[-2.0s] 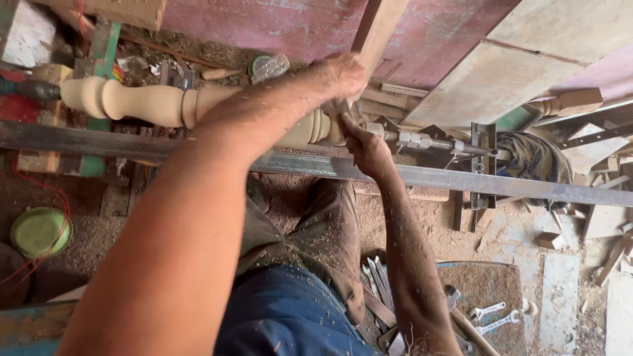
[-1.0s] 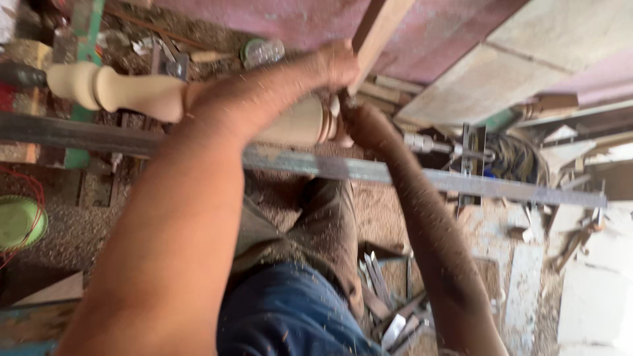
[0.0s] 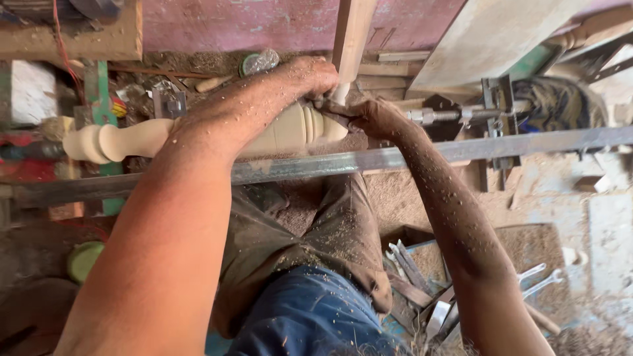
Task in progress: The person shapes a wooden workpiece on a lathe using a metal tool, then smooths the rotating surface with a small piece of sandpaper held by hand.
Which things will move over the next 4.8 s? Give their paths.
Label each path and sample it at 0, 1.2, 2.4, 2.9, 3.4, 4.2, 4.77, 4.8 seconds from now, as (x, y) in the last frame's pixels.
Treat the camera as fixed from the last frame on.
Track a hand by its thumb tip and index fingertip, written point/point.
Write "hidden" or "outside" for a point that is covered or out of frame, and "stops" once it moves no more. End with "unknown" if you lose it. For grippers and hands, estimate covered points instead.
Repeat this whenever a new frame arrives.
long maroon sandpaper strip: (334, 111) (322, 119) (355, 112) (341, 113) (341, 101) (340, 91) (322, 110) (326, 110)
left hand: (315, 98)/(324, 98) (340, 96)/(315, 95) (359, 89)/(349, 92) (354, 99)/(325, 104) (346, 87)/(321, 107) (322, 90)/(330, 75) (332, 78)/(326, 74) (334, 69)/(327, 66)
right hand: (354, 127)/(334, 110) (336, 136)/(335, 124) (358, 118)/(357, 113) (345, 121)/(341, 117) (350, 108)/(340, 106) (355, 115)/(353, 87) (325, 131)/(323, 119) (329, 132)/(326, 118)

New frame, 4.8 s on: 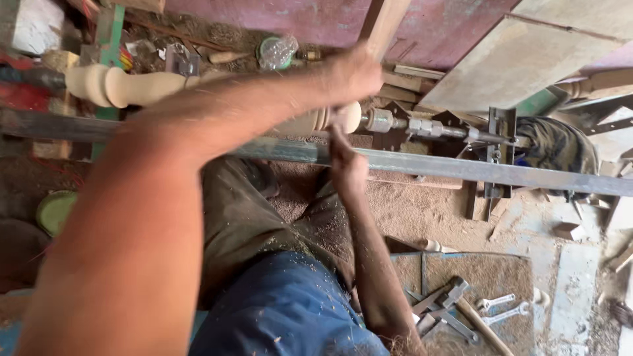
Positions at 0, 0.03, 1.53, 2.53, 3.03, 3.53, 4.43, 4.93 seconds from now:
long maroon sandpaper strip: (338, 119) (342, 120) (341, 112) (343, 99) (334, 110) (342, 103) (337, 108) (326, 115)
left hand: (356, 90)/(350, 85) (360, 82)/(353, 77) (339, 90)/(328, 85) (331, 82)/(331, 75) (332, 94)/(322, 91) (334, 90)/(331, 82) (335, 80)/(328, 80) (326, 82)/(313, 84)
right hand: (337, 140)/(337, 127) (341, 141)/(341, 128) (338, 133)/(343, 116) (344, 131)/(351, 111) (333, 140)/(338, 114) (337, 136)/(344, 107) (335, 136)/(339, 113) (329, 139)/(331, 123)

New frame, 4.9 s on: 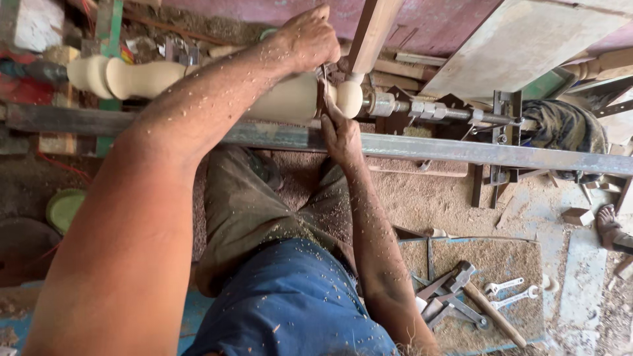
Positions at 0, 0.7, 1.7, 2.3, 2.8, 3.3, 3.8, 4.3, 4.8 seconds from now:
long maroon sandpaper strip: (323, 91) (331, 89) (338, 81) (340, 94) (334, 98) (337, 99) (345, 98) (356, 108) (354, 97)
left hand: (322, 57)/(309, 59) (324, 70)/(318, 61) (339, 53)/(330, 57) (343, 73)/(332, 63) (335, 91)/(328, 79) (337, 96)/(330, 81) (345, 94)/(337, 75) (346, 96)/(344, 71) (348, 72)/(344, 68)
right hand: (327, 116)/(328, 100) (332, 114)/(341, 89) (336, 114)/(341, 93) (349, 117)/(356, 95) (350, 129)/(343, 107) (354, 117)/(348, 117) (357, 114)/(353, 107) (356, 118)/(356, 98) (361, 109)/(364, 84)

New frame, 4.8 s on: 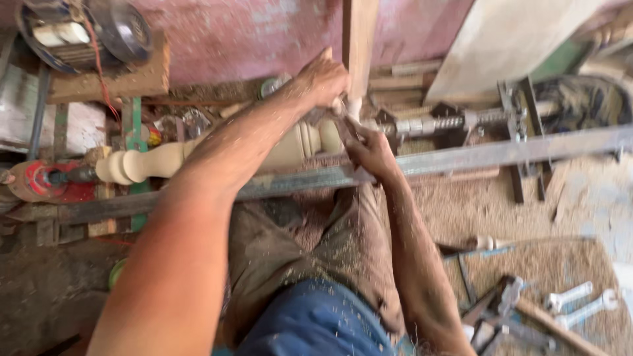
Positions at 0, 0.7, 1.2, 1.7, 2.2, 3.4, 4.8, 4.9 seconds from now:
long maroon sandpaper strip: (342, 124) (337, 126) (337, 122) (340, 122) (344, 120) (352, 123) (524, 314) (524, 314)
brown sandpaper strip: hidden (414, 304) (414, 304) hidden hidden hidden (480, 311) (506, 309)
left hand: (333, 101)/(327, 99) (322, 114)/(326, 114) (322, 120)/(326, 112) (320, 114)/(330, 106) (332, 99)/(337, 102) (358, 127)/(349, 129) (382, 242)/(387, 234) (393, 258)/(397, 249)
right hand: (348, 135)/(347, 110) (354, 136)/(347, 134) (358, 137)/(347, 127) (355, 136)/(344, 118) (352, 139)/(355, 111) (338, 135)/(324, 122) (456, 289)/(461, 291) (487, 300)/(485, 298)

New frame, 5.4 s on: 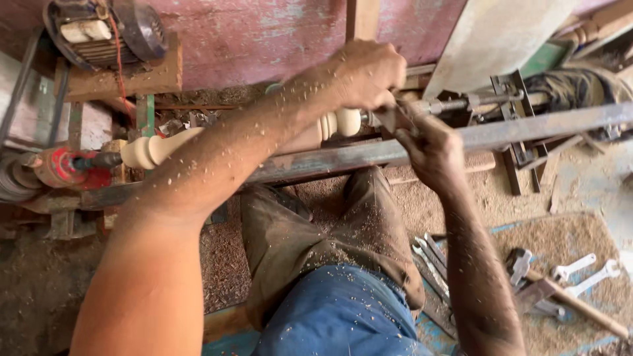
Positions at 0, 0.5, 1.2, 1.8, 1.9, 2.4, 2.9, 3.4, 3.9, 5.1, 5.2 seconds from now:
brown sandpaper strip: (389, 116) (320, 102) (332, 109) (318, 111) (319, 113) (325, 109) (337, 101) (337, 108) (335, 109) (350, 104) (352, 103)
left hand: (387, 105)/(374, 98) (314, 94)/(316, 87) (323, 87)/(320, 89) (308, 86)/(311, 91) (307, 90)/(310, 94) (322, 87)/(317, 90) (333, 82)/(331, 83) (330, 94)/(330, 91) (329, 103)/(330, 96) (339, 96)/(342, 90) (341, 90)/(344, 86)
right hand: (400, 129)/(406, 128) (327, 123)/(322, 109) (335, 118)/(333, 108) (324, 121)/(321, 120) (323, 121)/(321, 124) (329, 121)/(322, 101) (337, 108)/(328, 106) (357, 126)/(334, 99) (355, 116)/(335, 102) (357, 124)/(350, 107) (358, 127)/(351, 107)

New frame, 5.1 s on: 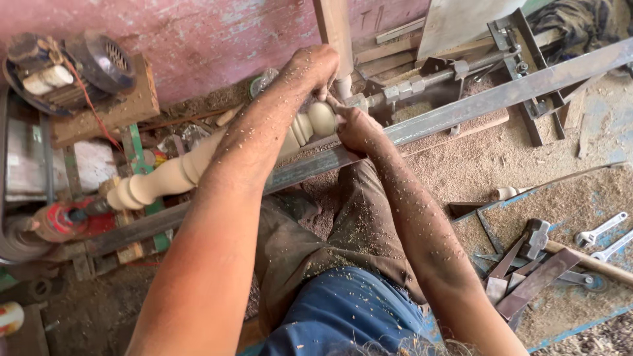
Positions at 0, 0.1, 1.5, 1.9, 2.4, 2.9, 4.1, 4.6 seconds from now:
brown sandpaper strip: (332, 103) (334, 101) (334, 110) (331, 106) (328, 105) (326, 95) (324, 83) (327, 95)
left hand: (319, 95)/(322, 88) (322, 88)/(323, 83) (334, 94)/(316, 110) (321, 92)/(311, 108) (319, 92)/(308, 111) (312, 95)/(304, 100) (309, 76)/(301, 73) (324, 88)/(314, 89)
right hand: (342, 125)/(333, 106) (345, 127)/(335, 105) (337, 118)/(332, 107) (338, 114)/(328, 103) (338, 114)/(327, 105) (331, 101)/(322, 94) (335, 107)/(322, 97) (327, 110)/(329, 115)

